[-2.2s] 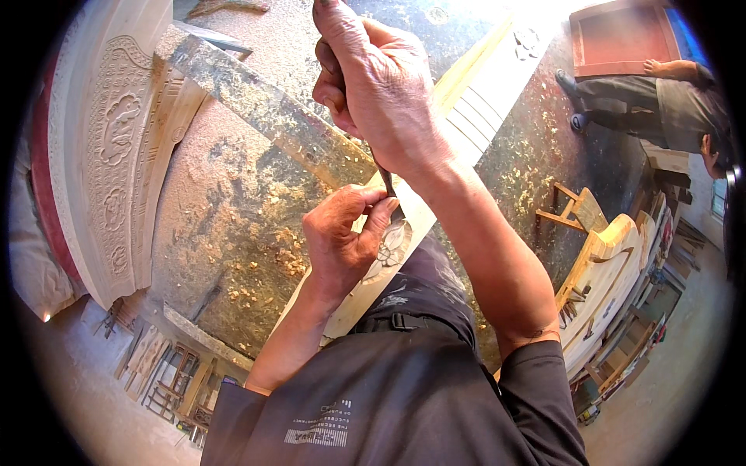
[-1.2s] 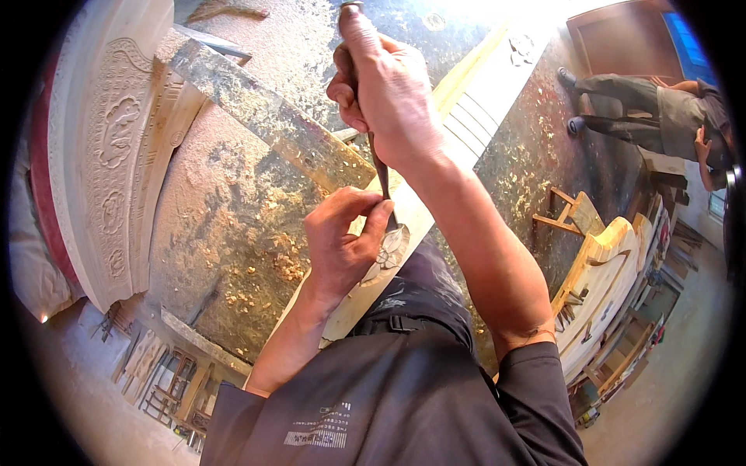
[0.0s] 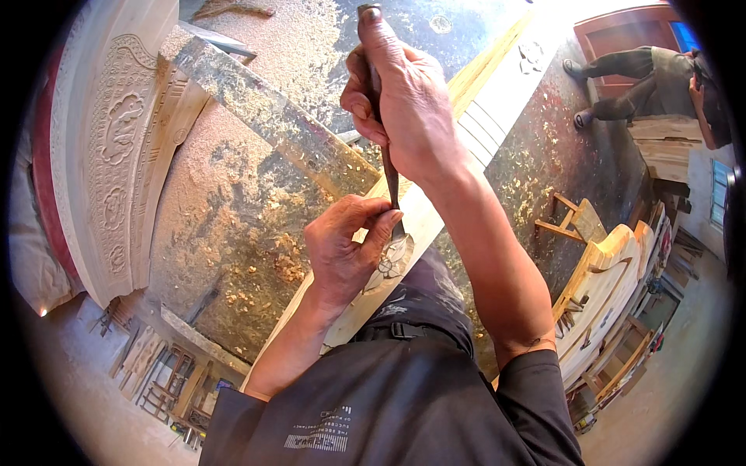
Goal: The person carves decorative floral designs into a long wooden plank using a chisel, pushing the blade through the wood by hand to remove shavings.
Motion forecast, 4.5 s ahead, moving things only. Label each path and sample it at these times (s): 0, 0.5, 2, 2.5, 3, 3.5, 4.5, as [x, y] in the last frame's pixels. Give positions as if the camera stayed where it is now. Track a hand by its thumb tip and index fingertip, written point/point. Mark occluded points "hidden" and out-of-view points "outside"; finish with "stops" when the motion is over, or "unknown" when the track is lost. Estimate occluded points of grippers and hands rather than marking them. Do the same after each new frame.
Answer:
wood chisel with brown handle: [381, 126] [337, 133] [350, 148] [337, 150] [339, 150] [342, 155] [344, 148]
left hand: [393, 214]/[388, 205] [359, 218]/[361, 212] [386, 211]/[378, 204] [376, 208]/[370, 205] [379, 209]/[371, 203] [376, 208]/[369, 205] [382, 213]/[375, 203]
right hand: [371, 13]/[358, 76] [300, 6]/[301, 85] [300, 39]/[314, 94] [272, 36]/[290, 97] [274, 40]/[296, 100] [280, 47]/[296, 104] [284, 36]/[303, 101]

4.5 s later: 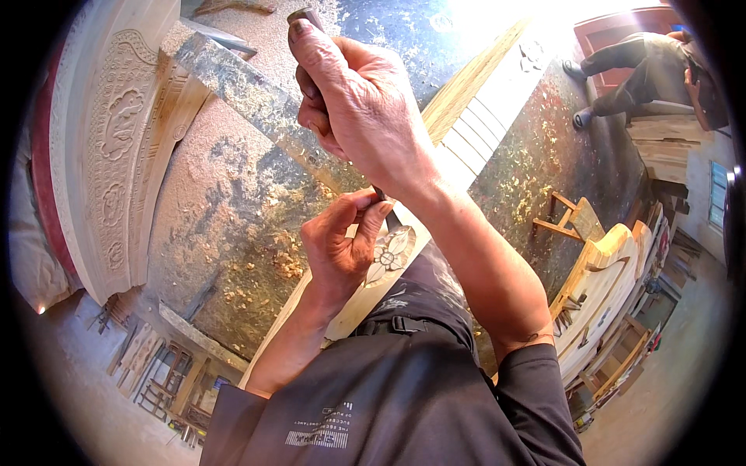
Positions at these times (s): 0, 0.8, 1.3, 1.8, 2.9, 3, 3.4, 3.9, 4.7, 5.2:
wood chisel with brown handle: [350, 140] [359, 133] [318, 153] [328, 153] [319, 143] [325, 142] [329, 141] [331, 141] [346, 138] [370, 135]
left hand: [385, 205]/[378, 196] [387, 203]/[378, 191] [373, 215]/[367, 206] [378, 211]/[371, 206] [375, 214]/[369, 208] [375, 214]/[368, 208] [376, 216]/[371, 211] [372, 216]/[370, 214] [378, 213]/[371, 207] [384, 211]/[376, 205]
right hand: [295, 27]/[311, 92] [323, 27]/[325, 79] [258, 44]/[264, 111] [264, 54]/[271, 115] [263, 33]/[264, 100] [272, 28]/[270, 103] [286, 30]/[283, 104] [288, 32]/[287, 106] [326, 22]/[312, 82] [369, 23]/[346, 76]

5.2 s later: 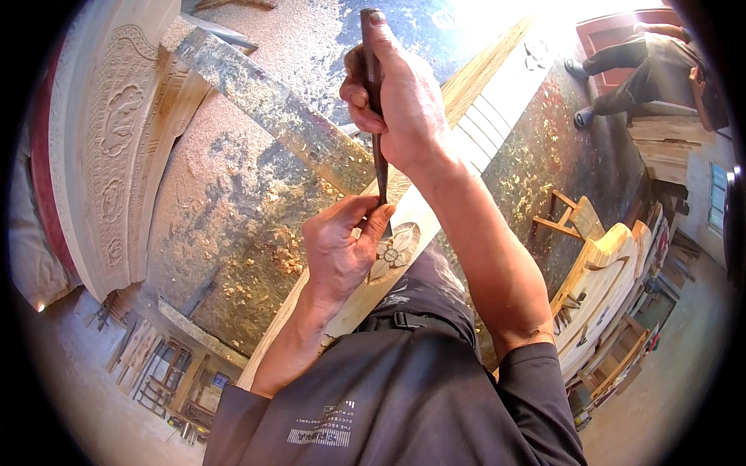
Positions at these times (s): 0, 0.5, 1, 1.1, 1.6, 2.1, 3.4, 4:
wood chisel with brown handle: [377, 130] [402, 130] [416, 133] [420, 136] [470, 137] [549, 174] [410, 138] [411, 138]
left hand: [388, 208]/[381, 201] [394, 209]/[389, 200] [395, 209]/[392, 200] [396, 208]/[392, 198] [346, 188]/[352, 176] [319, 238]/[323, 223] [386, 220]/[379, 208] [386, 218]/[380, 208]
right hand: [378, 18]/[353, 71] [429, 27]/[390, 64] [457, 35]/[419, 68] [464, 45]/[426, 72] [538, 39]/[501, 50] [623, 90]/[583, 88] [459, 21]/[429, 60] [458, 25]/[430, 70]

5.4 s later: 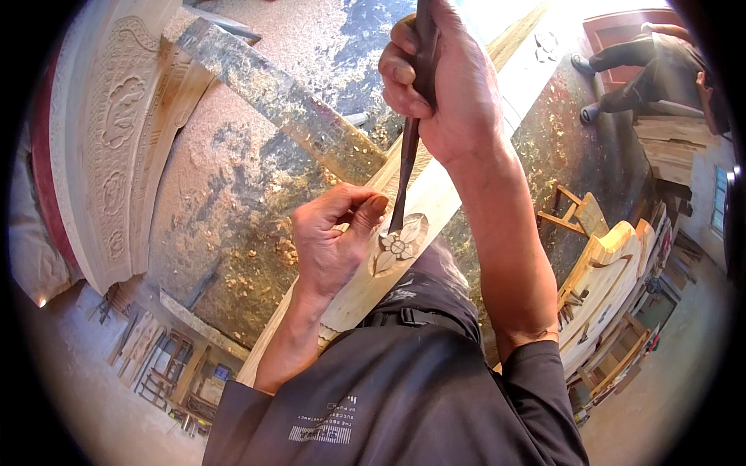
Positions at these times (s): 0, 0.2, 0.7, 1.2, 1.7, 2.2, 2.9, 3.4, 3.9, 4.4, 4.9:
wood chisel with brown handle: [413, 119] [411, 119] [415, 118] [397, 117] [413, 118] [491, 132] [413, 119] [432, 116] [449, 118] [255, 193] [291, 222]
left hand: [387, 204]/[381, 199] [390, 205]/[384, 197] [395, 209]/[389, 196] [390, 208]/[386, 199] [354, 192]/[353, 192] [392, 251]/[388, 233] [358, 213]/[353, 204] [348, 209]/[347, 197] [361, 209]/[358, 197] [370, 241]/[368, 223] [369, 212]/[364, 220]
right hand: outside/[411, 39] outside/[414, 44] outside/[420, 49] outside/[394, 51] outside/[394, 33] [540, 23]/[512, 61] [446, 6]/[407, 57] outside/[437, 14] outside/[453, 33] [167, 148]/[215, 181] [192, 228]/[200, 212]

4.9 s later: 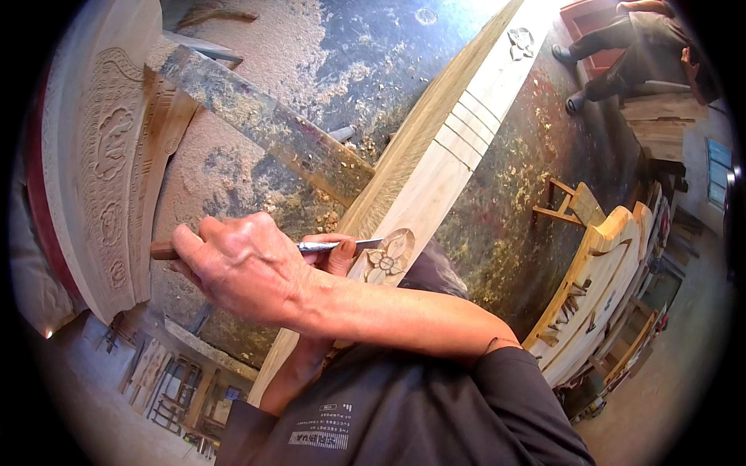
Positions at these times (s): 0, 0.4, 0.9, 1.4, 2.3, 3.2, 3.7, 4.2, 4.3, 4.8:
wood chisel with brown handle: [280, 248] [281, 242] [284, 224] [283, 225] [284, 227] [283, 230] [288, 228] [284, 230] [288, 226] [294, 232]
left hand: [354, 232]/[351, 239] [361, 261]/[352, 259] [363, 250]/[354, 247] [364, 249]/[353, 246] [359, 242]/[351, 241] [377, 297]/[364, 280] [377, 269]/[361, 256] [370, 255]/[354, 243] [369, 251]/[354, 239] [367, 238]/[353, 229]
right hand: [187, 261]/[193, 246] [188, 251]/[201, 240] [188, 218]/[203, 205] [185, 225]/[203, 212] [186, 223]/[207, 213] [192, 231]/[204, 218] [186, 230]/[207, 215] [182, 233]/[204, 220] [185, 225]/[207, 212] [196, 235]/[213, 222]

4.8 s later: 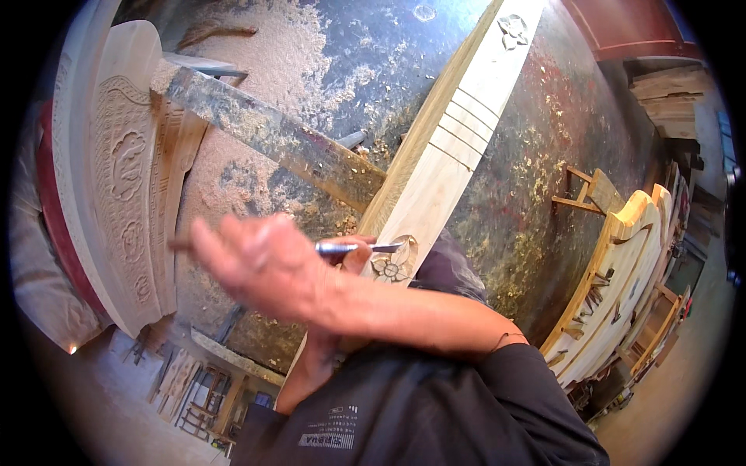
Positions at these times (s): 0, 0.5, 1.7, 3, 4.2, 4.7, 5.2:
wood chisel with brown handle: [297, 247] [377, 352] [425, 337] [418, 377] [415, 382] [423, 388] [438, 408]
left hand: [370, 248]/[357, 239] [382, 302]/[362, 297] [369, 285]/[355, 288] [384, 313]/[356, 332] [394, 311]/[393, 287] [406, 303]/[398, 277] [446, 342]/[450, 325]
right hand: [205, 257]/[220, 244] [313, 384]/[295, 360] [361, 378]/[350, 348] [379, 384]/[379, 360] [377, 389]/[380, 370] [391, 394]/[393, 379] [403, 446]/[401, 428]

